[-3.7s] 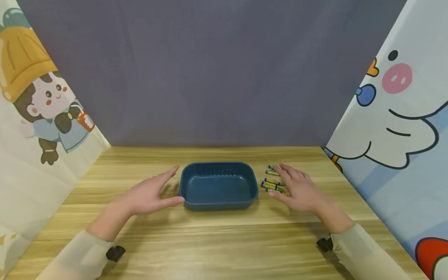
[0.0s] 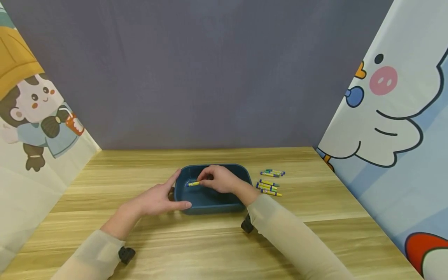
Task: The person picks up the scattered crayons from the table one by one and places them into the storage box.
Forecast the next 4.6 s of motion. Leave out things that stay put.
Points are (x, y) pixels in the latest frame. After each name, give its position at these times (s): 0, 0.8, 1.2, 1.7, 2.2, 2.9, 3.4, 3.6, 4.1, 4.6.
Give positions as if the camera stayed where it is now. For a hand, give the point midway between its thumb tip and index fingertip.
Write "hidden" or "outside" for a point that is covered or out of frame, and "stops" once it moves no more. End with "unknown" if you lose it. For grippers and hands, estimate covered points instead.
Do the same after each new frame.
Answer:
teal crayon in yellow wrapper: (274, 170) (274, 170) (274, 170) (274, 170) (274, 170) (274, 171) (278, 171) (278, 171) (276, 164) (246, 161)
right hand: (199, 184) (198, 185) (197, 184) (198, 178) (233, 163) (280, 170) (285, 170) (284, 172) (281, 166) (252, 161)

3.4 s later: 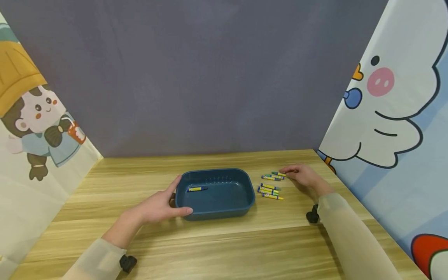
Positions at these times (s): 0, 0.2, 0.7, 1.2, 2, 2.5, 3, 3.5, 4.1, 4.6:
teal crayon in yellow wrapper: (279, 174) (279, 174) (276, 167) (247, 164) (204, 181) (195, 189) stops
right hand: (286, 173) (285, 174) (282, 169) (252, 165) (209, 183) (198, 190) (196, 192) (197, 194) (196, 192) (213, 176)

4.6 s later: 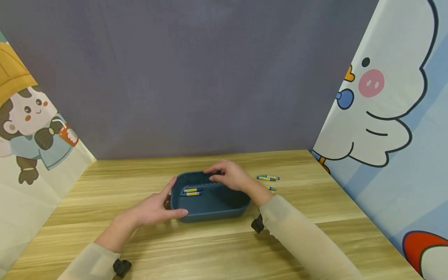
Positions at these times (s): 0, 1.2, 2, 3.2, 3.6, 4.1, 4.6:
green crayon in yellow wrapper: (272, 177) (272, 177) (272, 173) (212, 171) (194, 186) (188, 196) (188, 198)
right hand: (209, 177) (278, 177) (276, 173) (216, 172) (198, 187) (191, 196) (192, 199)

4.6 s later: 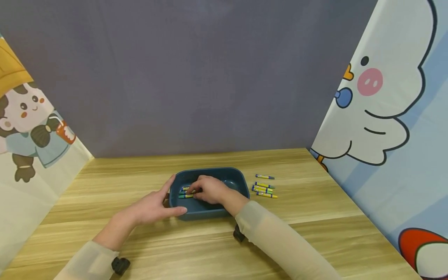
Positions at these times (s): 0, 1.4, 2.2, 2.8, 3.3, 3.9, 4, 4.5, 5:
blue crayon in yellow wrapper: (265, 177) (265, 177) (265, 177) (263, 176) (262, 175) (243, 166) (238, 166) (206, 180) (190, 192)
right hand: (190, 197) (214, 172) (263, 174) (267, 177) (266, 176) (247, 168) (242, 168) (210, 181) (191, 195)

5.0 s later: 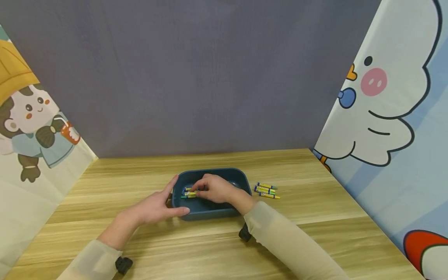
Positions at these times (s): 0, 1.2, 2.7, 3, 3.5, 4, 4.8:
green crayon in yellow wrapper: (267, 186) (267, 186) (265, 185) (267, 184) (267, 181) (250, 169) (199, 192)
right hand: (194, 195) (194, 198) (269, 185) (271, 184) (271, 182) (256, 171) (202, 194)

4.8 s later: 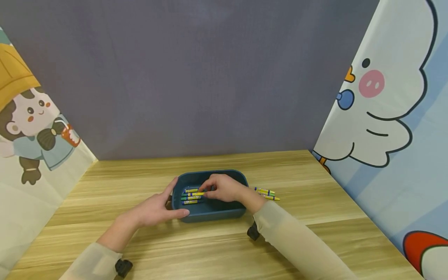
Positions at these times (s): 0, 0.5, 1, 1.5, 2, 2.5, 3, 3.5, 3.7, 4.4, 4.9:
green crayon in yellow wrapper: (199, 194) (193, 206) stops
lime green crayon in yellow wrapper: (265, 190) (265, 190) (265, 190) (265, 190) (265, 190) (263, 190) (263, 188) (259, 177) (245, 171) (195, 201) (195, 208)
right hand: (202, 195) (195, 207) (195, 207) (215, 186) (258, 181) (269, 188) (268, 188) (264, 178) (251, 174) (198, 202) (198, 210)

